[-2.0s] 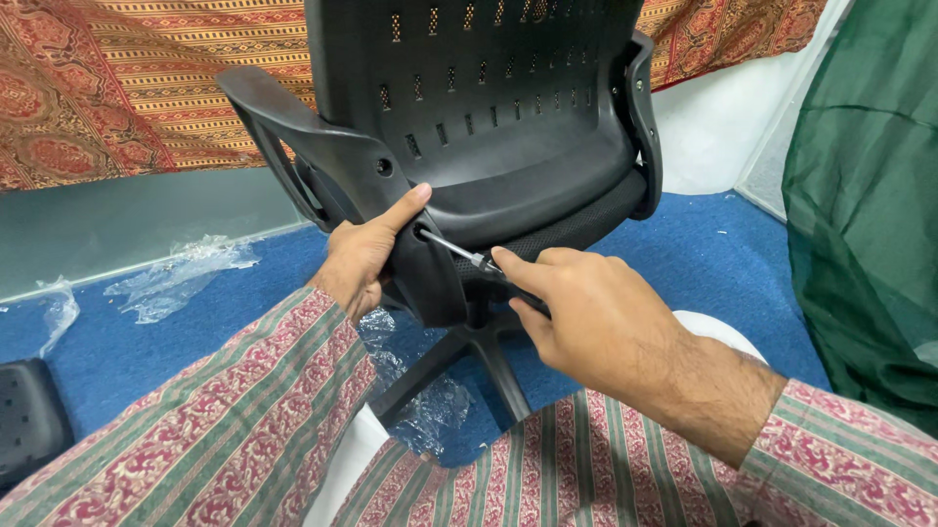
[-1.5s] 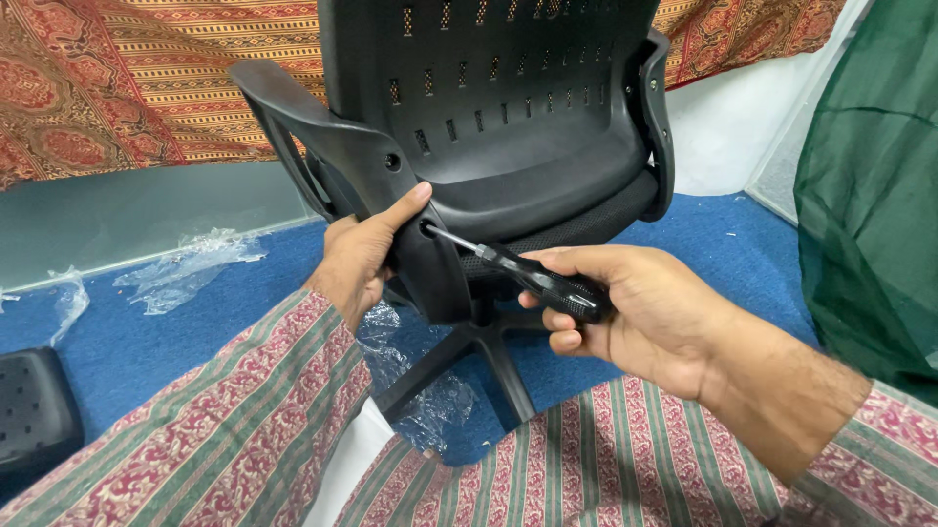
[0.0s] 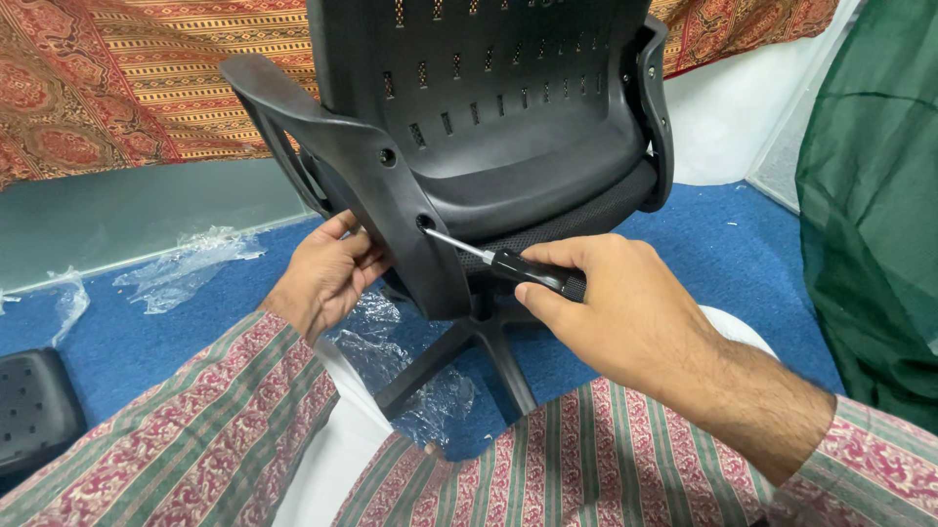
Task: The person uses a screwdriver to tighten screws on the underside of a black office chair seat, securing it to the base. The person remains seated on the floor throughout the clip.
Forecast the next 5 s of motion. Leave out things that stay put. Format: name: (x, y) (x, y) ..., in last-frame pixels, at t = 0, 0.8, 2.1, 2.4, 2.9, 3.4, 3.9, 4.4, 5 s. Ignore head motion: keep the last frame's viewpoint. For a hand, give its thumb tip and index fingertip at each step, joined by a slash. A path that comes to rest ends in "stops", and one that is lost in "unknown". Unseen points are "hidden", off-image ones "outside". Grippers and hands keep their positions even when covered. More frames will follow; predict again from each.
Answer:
black-handled screwdriver: (513, 266) (503, 220) (468, 228) (482, 233) (546, 225) (545, 225) (499, 274) stops
left hand: (370, 229)/(380, 209) (373, 100)/(319, 78) (376, 98)/(328, 28) (370, 100)/(288, 40) (375, 151)/(401, 162) (418, 178)/(409, 191) (401, 176)/(401, 184) (398, 177)/(396, 188) (394, 176)/(404, 192)
right hand: (517, 293)/(522, 261) (473, 256)/(499, 262) (440, 263)/(460, 258) (451, 264)/(468, 259) (500, 226)/(519, 234) (502, 238)/(517, 249) (499, 289)/(481, 266) (500, 307)/(481, 279) (502, 309)/(480, 279)

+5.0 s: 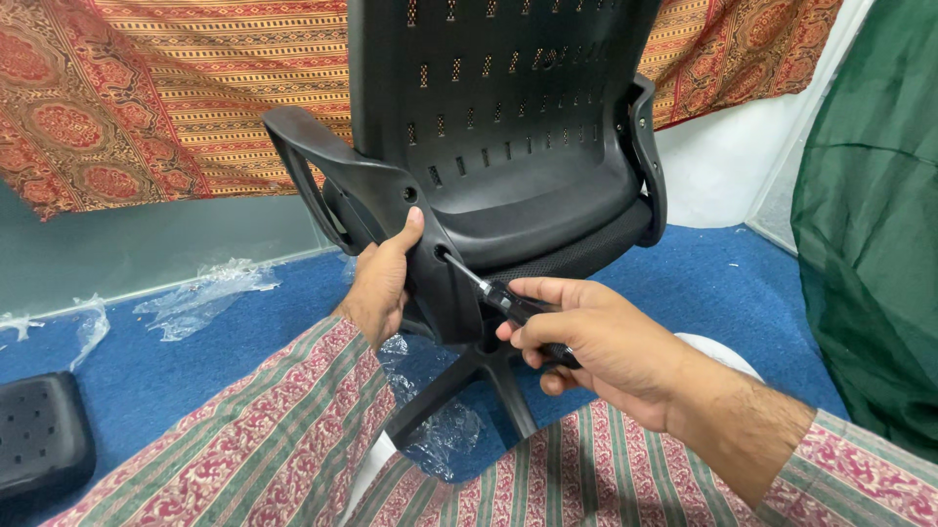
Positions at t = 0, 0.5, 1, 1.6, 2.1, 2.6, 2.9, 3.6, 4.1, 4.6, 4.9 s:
black-handled screwdriver: (509, 303) (521, 297) (526, 298) (525, 297) (523, 298) (524, 297) (524, 294) (525, 286) (534, 275) stops
left hand: (414, 212)/(420, 226) (422, 212)/(443, 234) (423, 212)/(441, 234) (419, 213)/(434, 222) (416, 211)/(437, 229) (413, 210)/(438, 226) (413, 210)/(438, 225) (412, 208)/(433, 222) (414, 206)/(433, 224) (424, 203)/(437, 215) (422, 200)/(442, 211)
right hand: (514, 332)/(492, 306) (528, 328)/(510, 320) (546, 315)/(539, 306) (534, 331)/(536, 295) (539, 326)/(540, 297) (536, 326)/(536, 295) (533, 322)/(535, 292) (543, 280)/(549, 310) (552, 304)/(538, 255) (580, 271)/(550, 282) (553, 260)/(554, 286)

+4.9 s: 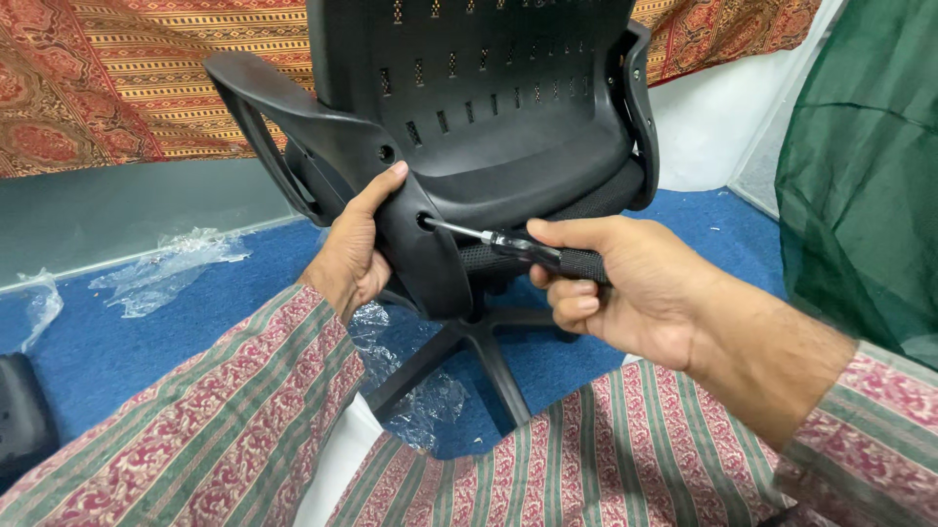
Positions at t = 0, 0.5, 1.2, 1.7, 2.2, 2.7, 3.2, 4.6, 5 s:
left hand: (396, 162)/(419, 175) (380, 151)/(412, 180) (397, 160)/(404, 182) (395, 159)/(393, 172) (398, 157)/(386, 170) (398, 160)/(392, 172) (402, 160)/(394, 170) (405, 167)/(401, 176) (402, 164)/(393, 172)
right hand: (540, 223)/(541, 252) (526, 288)/(507, 231) (525, 228)/(494, 234) (562, 203)/(537, 268) (521, 277)/(508, 222) (545, 232)/(514, 227) (538, 214)/(536, 243) (539, 212)/(543, 239) (519, 238)/(528, 254)

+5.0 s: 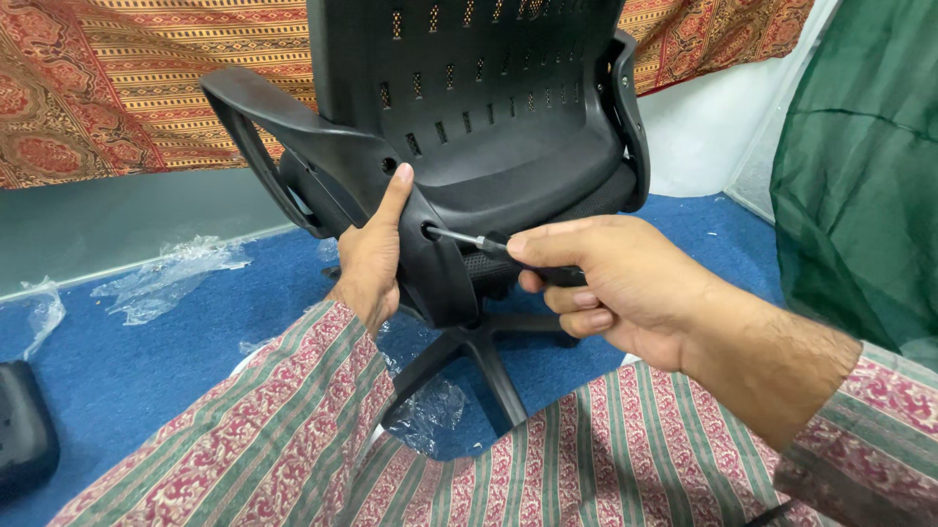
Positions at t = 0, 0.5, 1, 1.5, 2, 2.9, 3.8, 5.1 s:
black-handled screwdriver: (504, 249) (508, 263) (512, 259) (518, 254) (506, 261) (517, 257) (508, 273) (519, 253)
right hand: (521, 246)/(530, 262) (533, 303)/(496, 235) (555, 242)/(522, 221) (547, 228)/(539, 250) (521, 255)/(525, 289) (566, 240)/(551, 221) (507, 301)/(508, 255) (536, 224)/(533, 245)

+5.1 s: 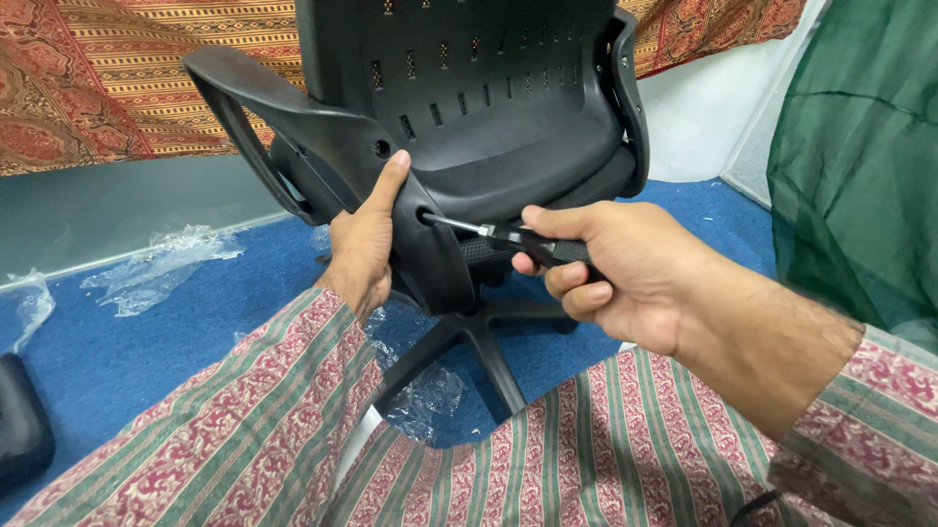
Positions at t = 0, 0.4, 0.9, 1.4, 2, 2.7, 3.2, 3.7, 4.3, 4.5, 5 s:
black-handled screwdriver: (513, 239) (490, 246) (504, 251) (502, 250) (509, 247) (508, 252) (502, 253) (514, 244) (520, 254) (526, 244) (524, 246)
right hand: (530, 209)/(528, 230) (509, 284)/(500, 240) (548, 242)/(528, 252) (521, 232)/(534, 277) (533, 290)/(513, 226) (526, 232)/(516, 257) (501, 287)/(502, 237) (555, 246)/(542, 257) (546, 301)/(508, 226) (552, 298)/(519, 223) (551, 239)/(588, 289)

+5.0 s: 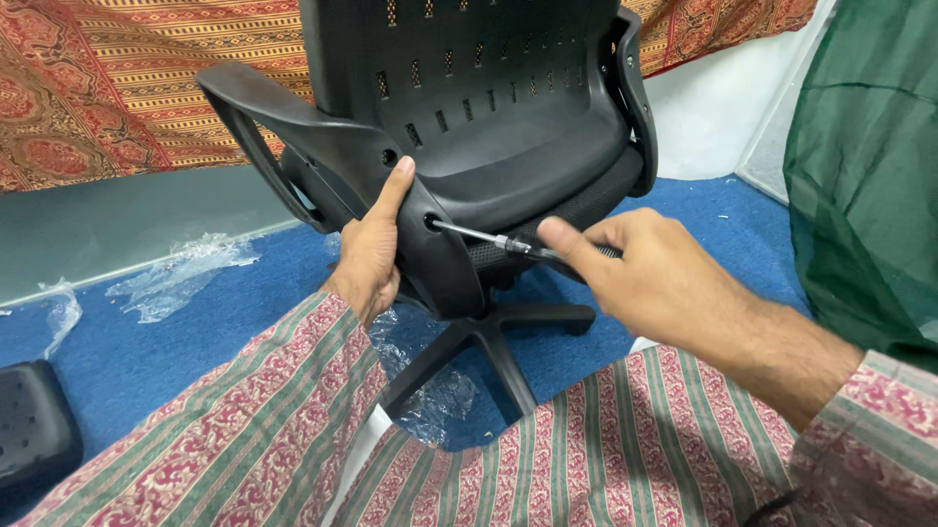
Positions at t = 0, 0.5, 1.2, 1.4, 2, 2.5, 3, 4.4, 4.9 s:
black-handled screwdriver: (531, 249) (520, 249) (537, 247) (538, 262) (514, 268) (519, 255) (523, 264) (516, 276) (509, 275)
right hand: (557, 242)/(595, 291) (538, 262)/(555, 243) (589, 231)/(544, 246) (577, 242)/(549, 284) (536, 269)/(524, 299) (530, 290)/(539, 250) (538, 289)/(535, 296) (547, 260)/(518, 278) (522, 274)/(526, 295)

